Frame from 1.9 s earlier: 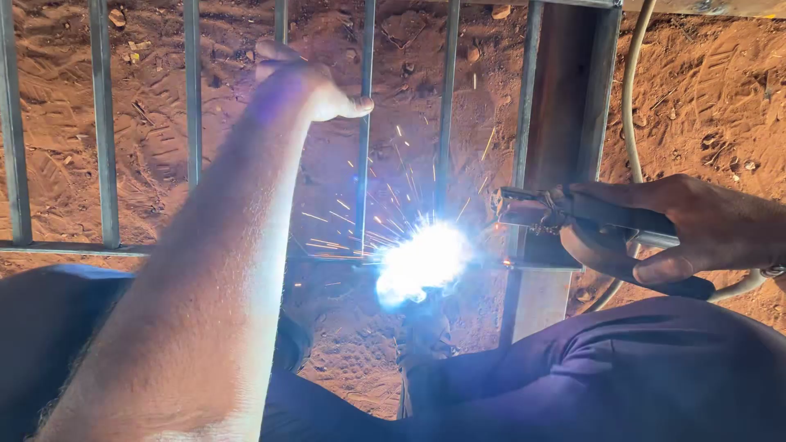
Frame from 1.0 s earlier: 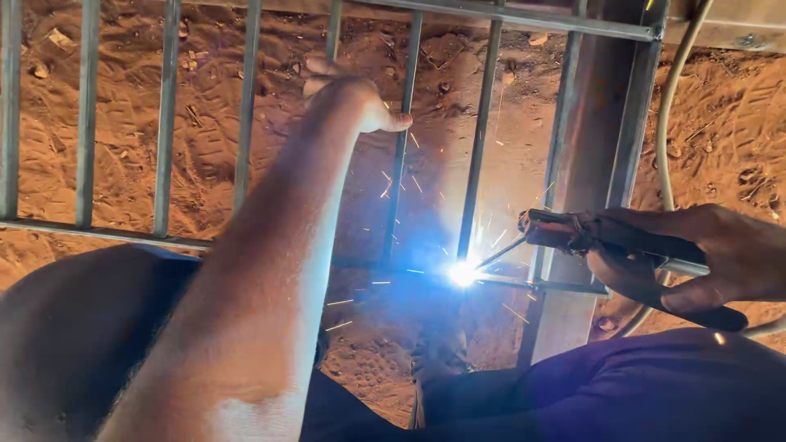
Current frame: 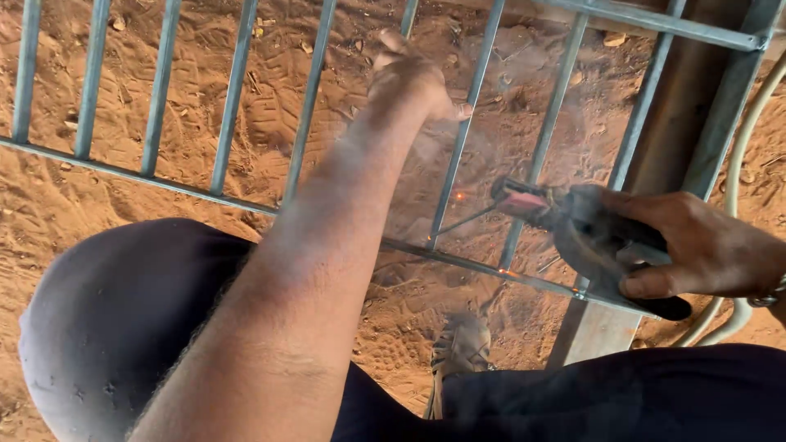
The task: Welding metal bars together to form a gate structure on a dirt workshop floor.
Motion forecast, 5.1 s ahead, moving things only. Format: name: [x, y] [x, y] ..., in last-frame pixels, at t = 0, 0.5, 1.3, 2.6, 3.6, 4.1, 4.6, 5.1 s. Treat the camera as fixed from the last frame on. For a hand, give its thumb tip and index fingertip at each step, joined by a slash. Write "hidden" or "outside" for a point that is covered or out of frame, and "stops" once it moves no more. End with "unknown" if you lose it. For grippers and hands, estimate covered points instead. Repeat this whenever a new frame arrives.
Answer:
black electrode holder with red tip and cable: [587, 239] [564, 243] [545, 204] [530, 164] [493, 189] [516, 199] [513, 208] [545, 143]
short used welding electrode: [467, 220] [455, 225] hidden [399, 142] [379, 192] hidden hidden hidden
left hand: [469, 123]/[413, 71] [463, 118]/[378, 28] [443, 103]/[374, 25] [323, 41]/[288, 16] [239, 82]/[190, 52] [262, 87]/[206, 56] [257, 95]/[204, 62] [231, 81]/[157, 73]
right hand: [614, 288]/[596, 195] [584, 292]/[551, 206] [571, 250]/[528, 167] [556, 209]/[513, 134] [524, 243]/[461, 141] [548, 248]/[481, 147] [535, 263]/[476, 154] [566, 222]/[538, 112]

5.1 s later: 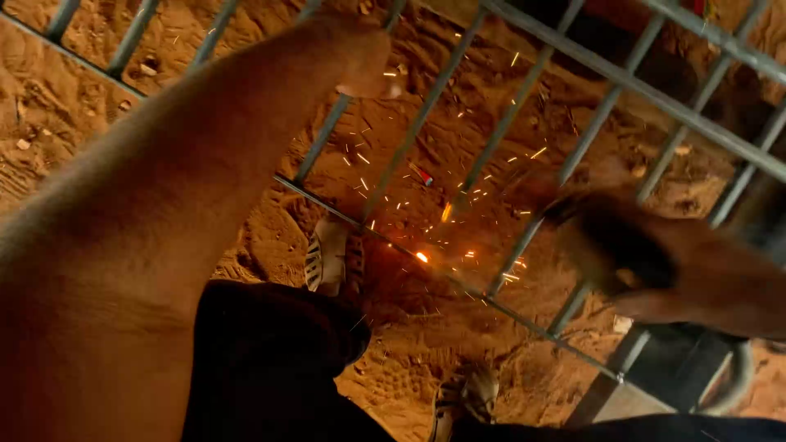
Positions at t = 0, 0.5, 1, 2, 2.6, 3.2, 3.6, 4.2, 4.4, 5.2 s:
black electrode holder with red tip and cable: [612, 248] [498, 215] [484, 226] [470, 234] [468, 236] [399, 206] [390, 215] stops
short used welding electrode: hidden [382, 191] [387, 204] hidden hidden [301, 179] [301, 186] hidden hidden hidden
left hand: [402, 93]/[351, 67] [391, 23]/[375, 31] [395, 24]/[362, 39] [393, 17]/[353, 21] [386, 27]/[357, 21] [235, 51]/[327, 32] [409, 21]/[371, 20] [412, 14]/[386, 12] [412, 20]/[387, 17] [426, 14]/[378, 21]
right hand: [612, 318]/[610, 224] [499, 264]/[502, 187] [497, 261]/[482, 196] [484, 274]/[455, 190] [479, 278]/[455, 192] [405, 251]/[403, 157] [396, 257]/[394, 168] [387, 268]/[384, 161] [392, 264]/[393, 163] [391, 268]/[393, 153]

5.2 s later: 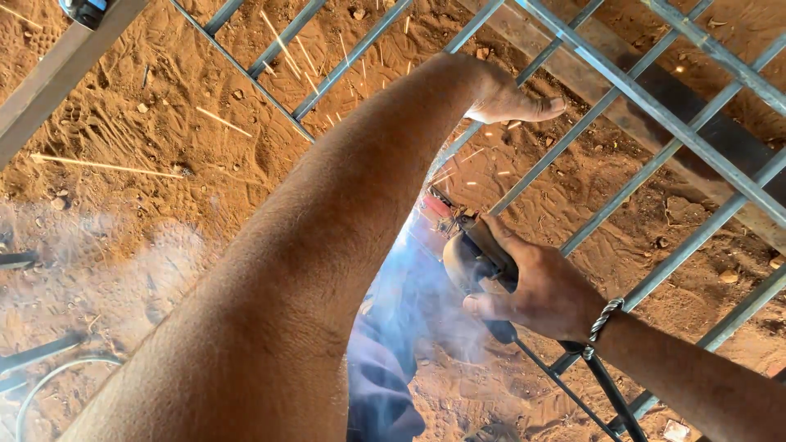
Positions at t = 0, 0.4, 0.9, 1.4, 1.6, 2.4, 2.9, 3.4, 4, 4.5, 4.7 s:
black electrode holder with red tip and cable: [478, 262] [468, 259] [463, 258] [436, 182] [405, 214] [415, 221] [417, 220] [427, 217] [415, 214] [420, 106] [377, 103]
short used welding electrode: hidden hidden hidden [377, 106] [344, 164] hidden hidden hidden hidden hidden hidden
left hand: [566, 109]/[513, 107] [551, 129]/[536, 119] [550, 104]/[505, 98] outside outside [225, 1]/[229, 52] [251, 33]/[235, 65] [279, 74]/[257, 82] [257, 74]/[237, 86] [244, 65]/[228, 89] [242, 68]/[226, 91]
right hand: [464, 307]/[494, 211] [461, 306]/[485, 210] [458, 305]/[480, 211] [421, 204]/[425, 169] [394, 238]/[393, 202] [405, 244]/[402, 219] [406, 241]/[399, 217] [415, 241]/[413, 214] [403, 238]/[403, 214] [413, 85]/[420, 110] [364, 96]/[372, 110]

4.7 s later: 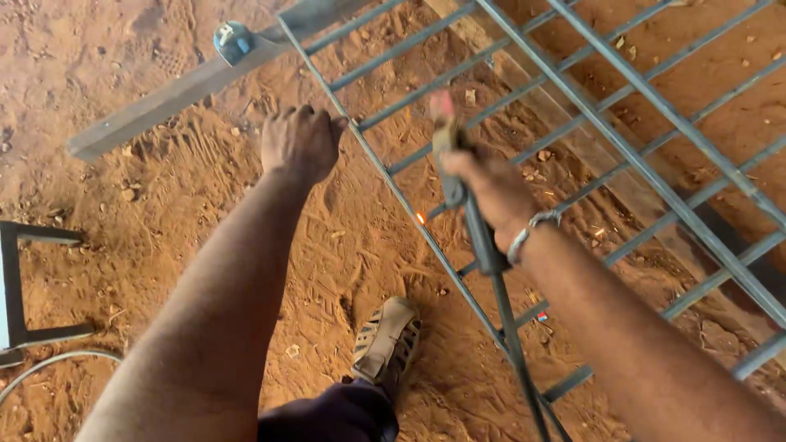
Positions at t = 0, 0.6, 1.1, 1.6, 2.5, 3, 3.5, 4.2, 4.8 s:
black electrode holder with red tip and cable: [454, 166] [443, 194] [435, 197] [428, 197] [429, 195] [477, 88] [411, 140] [397, 146] [392, 150]
left hand: [346, 115]/[325, 129] [348, 113]/[322, 125] [344, 116]/[321, 129] [341, 118]/[316, 133] [344, 117]/[316, 134] [397, 153]/[399, 194] [453, 294]/[461, 350] [450, 297]/[455, 352] [452, 305]/[459, 353]
right hand: [447, 159]/[447, 170] [433, 199]/[432, 194] [424, 208]/[428, 200] [416, 213]/[422, 200] [414, 213]/[428, 200] [529, 23]/[468, 72] [395, 139]/[403, 146] [383, 154]/[395, 150] [376, 162]/[390, 152]

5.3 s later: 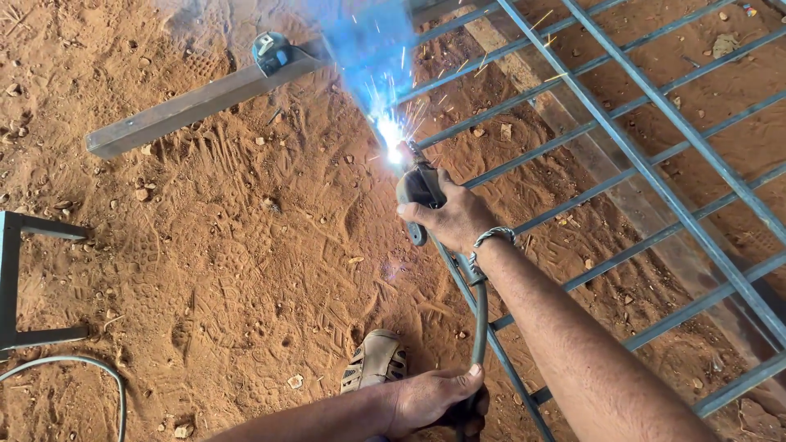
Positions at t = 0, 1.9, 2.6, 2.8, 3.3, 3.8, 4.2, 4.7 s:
black electrode holder with red tip and cable: [420, 196] hidden outside outside outside outside outside outside
long grey welding electrode: hidden hidden hidden hidden hidden outside outside [597, 90]
left hand: [479, 365]/[482, 410] [647, 255]/[626, 226] outside unknown

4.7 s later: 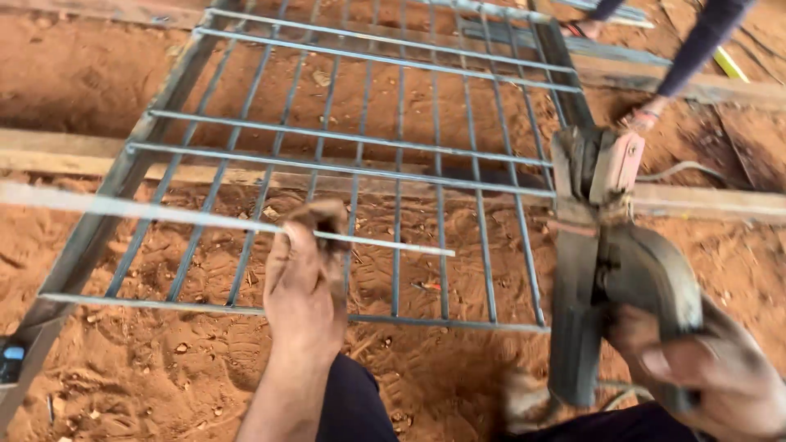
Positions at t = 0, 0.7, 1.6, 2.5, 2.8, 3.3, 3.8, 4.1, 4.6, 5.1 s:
black electrode holder with red tip and cable: [608, 264] [482, 346] [484, 317] [463, 277] [426, 281] [413, 289] [418, 286] [425, 270] [420, 284] [417, 285]
long grey welding electrode: [221, 221] [156, 373] [247, 284] [303, 258] [282, 268] [263, 282] [273, 276] [279, 252] [274, 273] [274, 279]
left hand: [282, 227]/[318, 218] [188, 362]/[218, 340] [257, 303]/[262, 323] [250, 295]/[217, 307] [282, 386]/[268, 398] [307, 383]/[270, 374] [290, 381]/[256, 377] [257, 368]/[225, 363] [230, 371]/[202, 362] [225, 372]/[200, 363]
right hand: [667, 361]/[613, 277] [540, 401]/[461, 326] [503, 354]/[473, 303] [492, 300]/[443, 250] [449, 317]/[415, 252] [435, 318]/[407, 259] [441, 319]/[409, 258] [445, 286]/[419, 254] [441, 307]/[414, 254] [441, 313]/[408, 258]

